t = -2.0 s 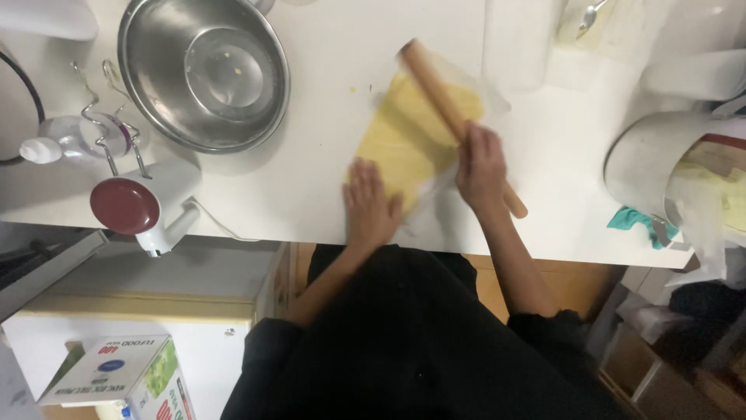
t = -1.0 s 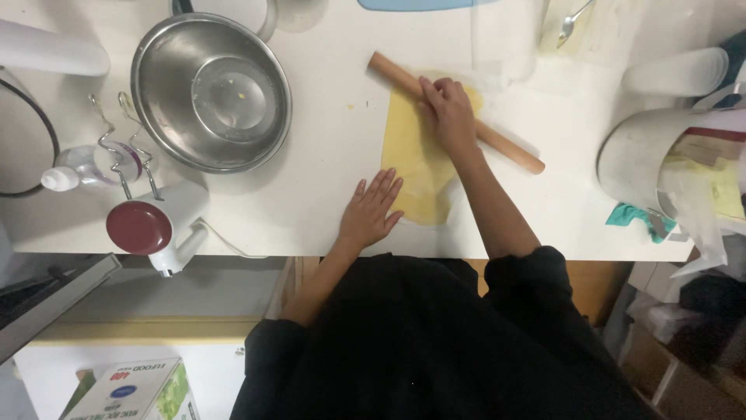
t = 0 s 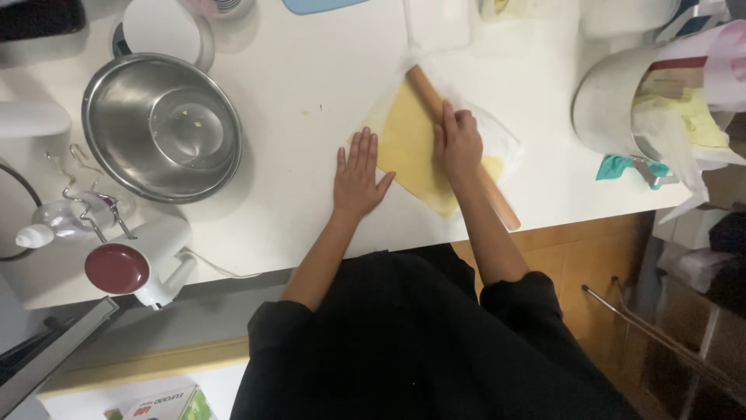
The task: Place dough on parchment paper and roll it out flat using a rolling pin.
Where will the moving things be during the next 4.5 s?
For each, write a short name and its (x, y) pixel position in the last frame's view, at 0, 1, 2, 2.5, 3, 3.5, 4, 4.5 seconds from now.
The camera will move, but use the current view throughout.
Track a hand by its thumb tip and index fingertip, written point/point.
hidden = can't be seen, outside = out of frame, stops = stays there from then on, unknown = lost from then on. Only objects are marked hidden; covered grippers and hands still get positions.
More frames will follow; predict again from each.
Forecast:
wooden rolling pin: (463, 148) (431, 181) (518, 143) (519, 155) (446, 213) (460, 204) (483, 183) (460, 196)
yellow dough in folded parchment sheet: (434, 147) (429, 119) (379, 124) (378, 131) (374, 132) (373, 138) stops
left hand: (393, 173)/(372, 135) (397, 173)/(362, 132) (454, 168)/(448, 129) (403, 226)/(411, 203) (399, 239)/(397, 214) (397, 244)/(399, 221) stops
right hand: (437, 126)/(446, 100) (401, 169)/(406, 141) (495, 126)/(504, 99) (497, 142)/(502, 113) (419, 211)/(409, 192) (441, 203)/(428, 182) (466, 174)/(472, 151) (441, 184)/(446, 162)

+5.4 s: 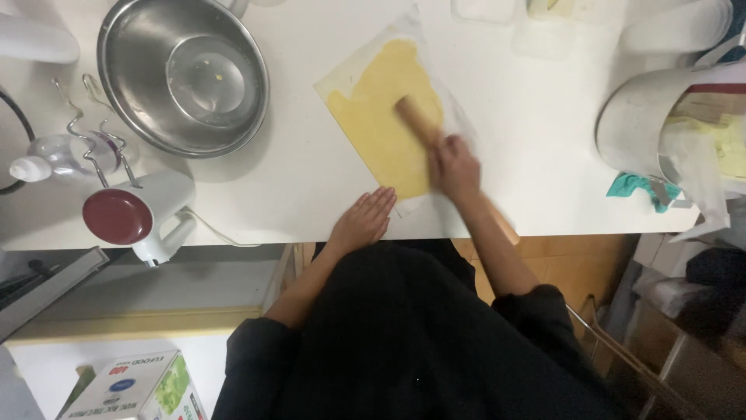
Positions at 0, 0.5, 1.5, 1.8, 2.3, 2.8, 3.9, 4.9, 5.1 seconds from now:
wooden rolling pin: (458, 170) (427, 152) (400, 136) (444, 106) (478, 154) (478, 185) (487, 192) (517, 153) (496, 163)
yellow dough in folded parchment sheet: (390, 120) (394, 116) (391, 116) (398, 116) (396, 114) (399, 145) (404, 135) (401, 148) (401, 151)
left hand: (385, 219)/(391, 195) (385, 195)/(388, 163) (372, 143)/(348, 104) (364, 123)/(345, 89) (355, 117)/(348, 83) (370, 199)/(362, 171) (398, 216)/(363, 160) (376, 203)/(334, 167) (355, 198)/(321, 168)
right hand: (432, 152)/(436, 132) (407, 145)/(404, 121) (404, 130)/(398, 100) (436, 106)/(446, 78) (455, 149)/(473, 128) (430, 176)/(438, 150) (446, 183)/(444, 156) (463, 123)/(470, 95) (452, 135)/(456, 109)

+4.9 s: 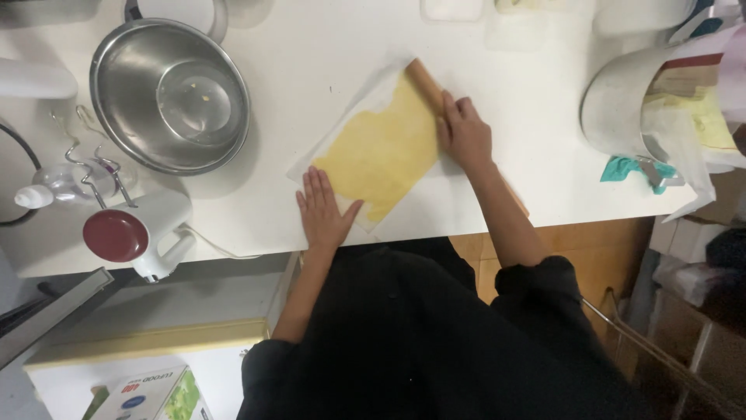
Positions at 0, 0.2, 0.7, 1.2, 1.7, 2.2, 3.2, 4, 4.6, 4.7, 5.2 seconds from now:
wooden rolling pin: (469, 138) (454, 150) (430, 148) (509, 106) (551, 84) stops
yellow dough in folded parchment sheet: (382, 148) (383, 152) (380, 151) (387, 150) (395, 142) (482, 275) (563, 319) (408, 137) (406, 147) (407, 146) (432, 132)
left hand: (362, 203)/(318, 171) (341, 200)/(305, 172) (327, 196)/(301, 172) (375, 231)/(367, 209) (403, 216)/(388, 205) (417, 253)/(410, 236) outside (361, 214)/(353, 202) (356, 203)/(353, 202) (355, 199)/(354, 192) (368, 202)/(365, 198)
right hand: (440, 119)/(444, 92) (430, 132)/(432, 107) (411, 128)/(415, 101) (484, 91)/(495, 59) (468, 120)/(474, 128) (560, 343)/(585, 298) outside (471, 180)/(470, 173) (475, 174)/(464, 163) (474, 172)/(462, 167) (452, 188)/(450, 184)

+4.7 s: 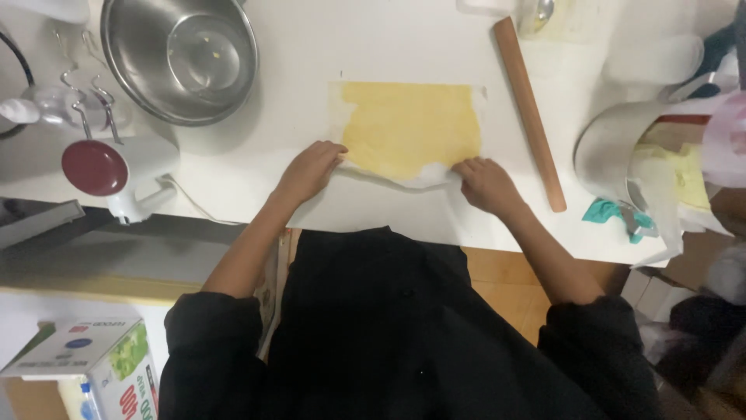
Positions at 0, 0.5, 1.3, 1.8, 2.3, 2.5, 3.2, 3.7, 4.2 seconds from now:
yellow dough in folded parchment sheet: (410, 131) (440, 126) (448, 126) (445, 128) (449, 128) (450, 128) (426, 136) (390, 125) (426, 108)
left hand: (340, 163)/(341, 156) (351, 171)/(349, 165) (356, 168)/(354, 156) (366, 179)/(367, 165) (359, 176)/(360, 166) (357, 178)/(358, 167) (355, 167)/(363, 163) (516, 206)/(511, 194) (363, 185)/(362, 170)
right hand: (465, 182)/(456, 172) (438, 190)/(438, 185) (373, 173)/(375, 166) (370, 177)/(372, 167) (428, 132)/(430, 133) (442, 127)/(442, 128) (382, 175)/(387, 136) (511, 204)/(483, 187) (504, 157)/(510, 164)

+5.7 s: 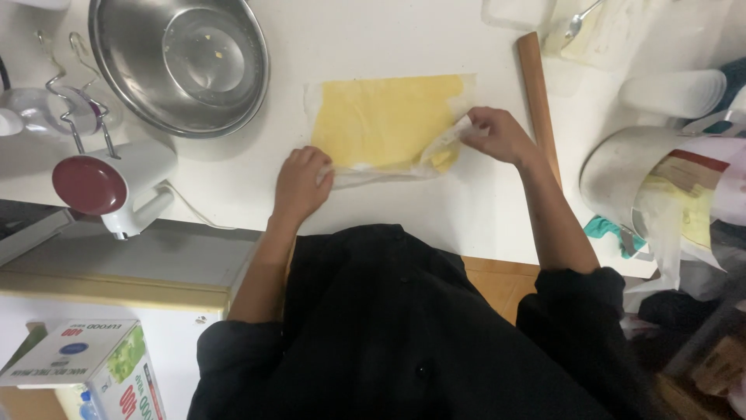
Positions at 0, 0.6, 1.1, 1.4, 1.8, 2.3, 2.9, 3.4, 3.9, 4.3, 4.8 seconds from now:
left hand: (329, 174)/(326, 165) (416, 202)/(426, 165) (415, 193)/(417, 163) (413, 177)/(401, 169) (398, 169)/(391, 168) (409, 197)/(427, 164) (364, 198)/(365, 171) (381, 180)/(375, 177) (402, 172)/(394, 173) (399, 154)/(390, 152) (390, 118)/(375, 111)
right hand: (464, 138)/(462, 130) (462, 181)/(451, 164) (449, 160)/(449, 156) (445, 138)/(446, 134) (453, 133)/(456, 131) (457, 159)/(458, 154) (460, 144)/(461, 143) (459, 142)/(463, 139) (417, 207)/(409, 184) (408, 204)/(408, 181) (409, 205)/(408, 181)

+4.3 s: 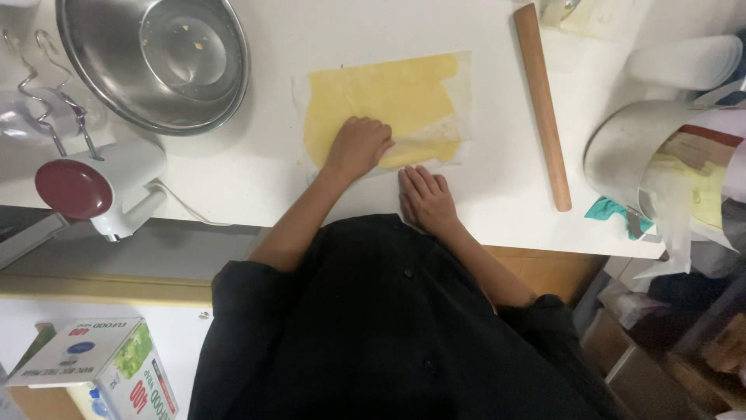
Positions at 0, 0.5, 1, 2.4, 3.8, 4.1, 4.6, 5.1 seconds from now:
yellow dough in folded parchment sheet: (382, 114) (387, 114) (384, 117) (378, 122) (376, 106) (407, 100) (435, 76) (428, 74)
left hand: (392, 144)/(383, 142) (380, 106)/(365, 99) (322, 146)/(314, 147) (319, 142)/(310, 144) (335, 14)/(329, 11) outside outside (304, 100)/(307, 76)
right hand: (404, 195)/(403, 171) (405, 196)/(403, 171) (346, 184)/(339, 171) (366, 204)/(358, 188) (460, 123)/(465, 128) (493, 123)/(497, 126) (524, 80)/(527, 86) (413, 182)/(412, 171)

